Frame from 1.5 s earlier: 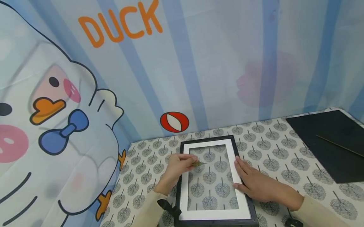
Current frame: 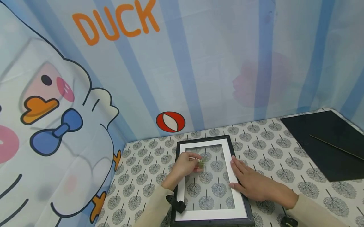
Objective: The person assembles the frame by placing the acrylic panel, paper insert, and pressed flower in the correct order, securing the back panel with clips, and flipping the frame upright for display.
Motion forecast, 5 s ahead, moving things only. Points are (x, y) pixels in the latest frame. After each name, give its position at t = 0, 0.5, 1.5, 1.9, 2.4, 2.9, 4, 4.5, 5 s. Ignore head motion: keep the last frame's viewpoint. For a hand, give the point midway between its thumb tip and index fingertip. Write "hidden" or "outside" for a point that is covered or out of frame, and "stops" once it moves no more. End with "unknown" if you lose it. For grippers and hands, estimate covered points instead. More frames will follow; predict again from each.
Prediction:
small green fern leaf: (201, 163) (202, 164) (210, 164) (213, 165) (213, 165) (213, 163) (216, 162) stops
left hand: (198, 157) (201, 157) (210, 156) (211, 157) (209, 157) (209, 168) (213, 167) (205, 168) (189, 174)

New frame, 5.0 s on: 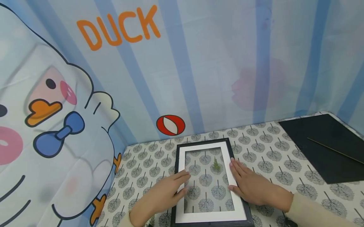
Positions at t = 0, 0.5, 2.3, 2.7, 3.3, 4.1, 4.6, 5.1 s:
small green fern leaf: (151, 222) (151, 222) (151, 222) (153, 226) (175, 182) (188, 165) (194, 162) (197, 161)
left hand: (188, 176) (172, 191) unknown

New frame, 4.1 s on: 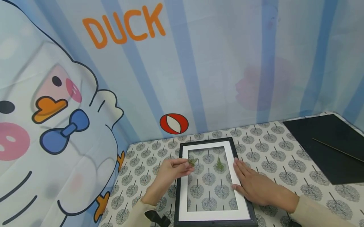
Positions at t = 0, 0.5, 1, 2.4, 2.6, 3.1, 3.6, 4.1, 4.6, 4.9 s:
small green fern leaf: (191, 163) (197, 161) (200, 160) (201, 163) stops
left hand: (189, 158) (194, 156) (196, 158) (194, 165) (195, 165) (194, 164) (194, 165) stops

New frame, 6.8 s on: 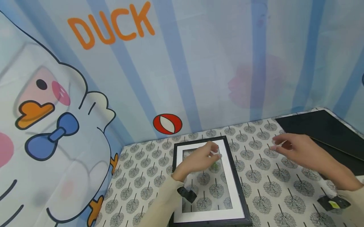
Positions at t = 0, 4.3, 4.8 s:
black back panel with stand: (324, 139) (313, 145) (290, 146)
left hand: (217, 149) (279, 148) (251, 148)

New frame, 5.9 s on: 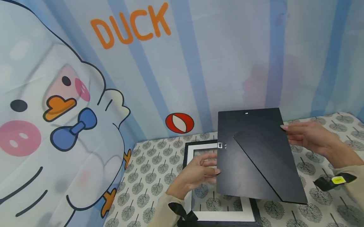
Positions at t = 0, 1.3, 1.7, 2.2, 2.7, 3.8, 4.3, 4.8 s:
black back panel with stand: (255, 153) (221, 175) (219, 176) (218, 177) (217, 180) stops
left hand: (215, 158) (190, 176) (188, 178) (189, 179) (187, 178) (185, 178) (185, 178) (186, 182)
right hand: (274, 127) (240, 145) (237, 147) (234, 149) (236, 154) (236, 152) (233, 153) (234, 161)

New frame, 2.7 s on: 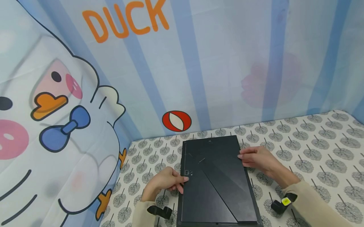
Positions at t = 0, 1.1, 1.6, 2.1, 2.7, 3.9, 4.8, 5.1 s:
left hand: (186, 178) (183, 177) (183, 178) (184, 181) (184, 184) (189, 179) (190, 158) (192, 160)
right hand: (234, 152) (234, 150) (232, 151) (232, 159) (231, 165) (227, 169) (225, 177) (224, 178)

